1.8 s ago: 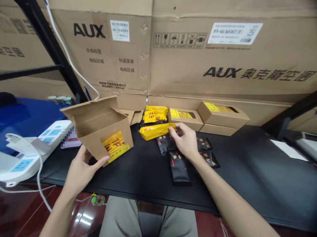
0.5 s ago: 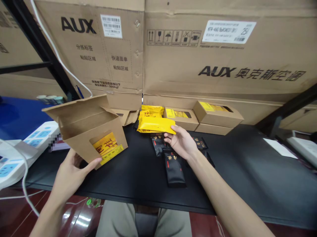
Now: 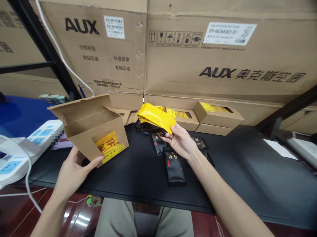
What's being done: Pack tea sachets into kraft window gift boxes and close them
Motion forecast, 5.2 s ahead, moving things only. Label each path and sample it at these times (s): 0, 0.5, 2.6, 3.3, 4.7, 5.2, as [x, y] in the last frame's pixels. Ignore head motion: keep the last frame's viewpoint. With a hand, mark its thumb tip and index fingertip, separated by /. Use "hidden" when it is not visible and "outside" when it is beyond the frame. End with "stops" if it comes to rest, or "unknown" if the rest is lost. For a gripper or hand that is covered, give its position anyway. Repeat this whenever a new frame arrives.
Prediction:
kraft window gift box: [95, 132] [95, 132] [104, 135] [107, 132] [96, 132] [95, 131]
yellow tea sachet: [157, 117] [157, 117] hidden [115, 128] hidden hidden
yellow tea sachet: [151, 115] [151, 115] [151, 115] [151, 115] [157, 125] [156, 129]
right hand: [168, 128]/[168, 122] [167, 130]/[167, 123] [82, 134]/[89, 142] [171, 131]/[169, 129] [172, 130]/[169, 127] [169, 129]/[170, 128]

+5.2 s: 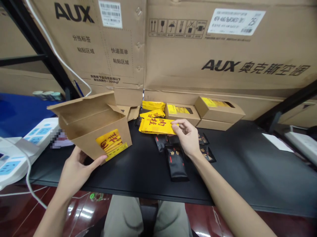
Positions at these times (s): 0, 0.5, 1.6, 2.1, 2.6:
kraft window gift box: [96, 129] [98, 129] [104, 132] stops
yellow tea sachet: [158, 126] [158, 129] [83, 116] hidden hidden
right hand: [172, 126]/[172, 125] [167, 126]/[171, 118] [97, 103]/[91, 100] unknown

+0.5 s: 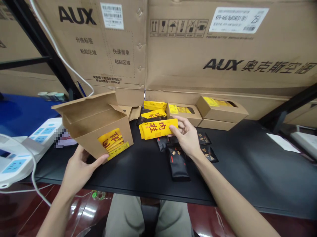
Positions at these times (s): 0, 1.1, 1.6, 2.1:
kraft window gift box: [99, 129] [105, 131] stops
yellow tea sachet: [158, 128] [85, 115] hidden hidden
right hand: [168, 125]/[172, 117] [98, 103]/[93, 100] unknown

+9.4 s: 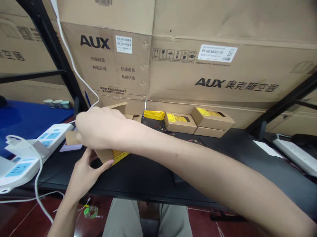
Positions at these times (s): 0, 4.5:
right hand: [85, 135]/[89, 138] [167, 132]/[163, 132]

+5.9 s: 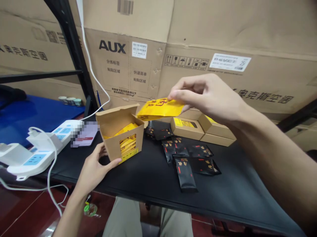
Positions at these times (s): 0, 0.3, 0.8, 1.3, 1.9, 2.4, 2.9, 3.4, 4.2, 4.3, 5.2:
kraft window gift box: [123, 135] [121, 134] [119, 136] [123, 136] [121, 136] [119, 137] [118, 137] [123, 139] [127, 139] [127, 138] [126, 142]
yellow tea sachet: [160, 109] [134, 114] [125, 119] [128, 123] [122, 128] [120, 129] [115, 133] [123, 128] [123, 128] [123, 128] hidden
left hand: [121, 157]/[111, 143] [121, 157]/[112, 144] [120, 156]/[111, 142] [121, 157]/[112, 143] [121, 157]/[111, 143] [121, 156]/[112, 143] [121, 156]/[111, 143] [120, 149]/[103, 130] [116, 136]/[107, 112] [118, 136]/[109, 113] [110, 128]/[107, 123]
right hand: [163, 93]/[171, 103] [138, 97]/[139, 107] [133, 110]/[132, 111] [113, 84]/[120, 98] [130, 119]/[126, 125] [131, 114]/[125, 115] [129, 136]/[129, 137] [145, 120]/[144, 118] [137, 130]/[138, 123] [138, 129]/[137, 125] [135, 134]/[129, 122]

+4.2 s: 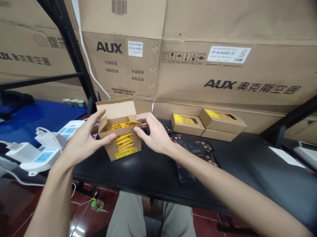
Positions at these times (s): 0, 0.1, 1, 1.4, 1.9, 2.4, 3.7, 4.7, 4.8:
kraft window gift box: [121, 134] [122, 133] [119, 136] [121, 138] [125, 139] [127, 135] [204, 117] stops
flat kraft box blank with yellow label: hidden hidden [121, 116] [121, 116] [121, 116] [121, 116] [121, 116] [168, 118] [172, 120]
left hand: [116, 133]/[106, 111] [117, 133]/[108, 112] [108, 125]/[106, 121] [106, 126]/[111, 124] [115, 138]/[107, 122] [123, 145]/[119, 136] [129, 142]/[126, 131] [166, 133]/[175, 123] [173, 137]/[180, 127]
right hand: [135, 127]/[135, 120] [136, 126]/[135, 122] [132, 130]/[127, 119] [135, 126]/[126, 121] [135, 138]/[127, 123] [136, 147]/[139, 131] [189, 121]/[194, 127] [169, 140]/[165, 133] [170, 139]/[165, 132]

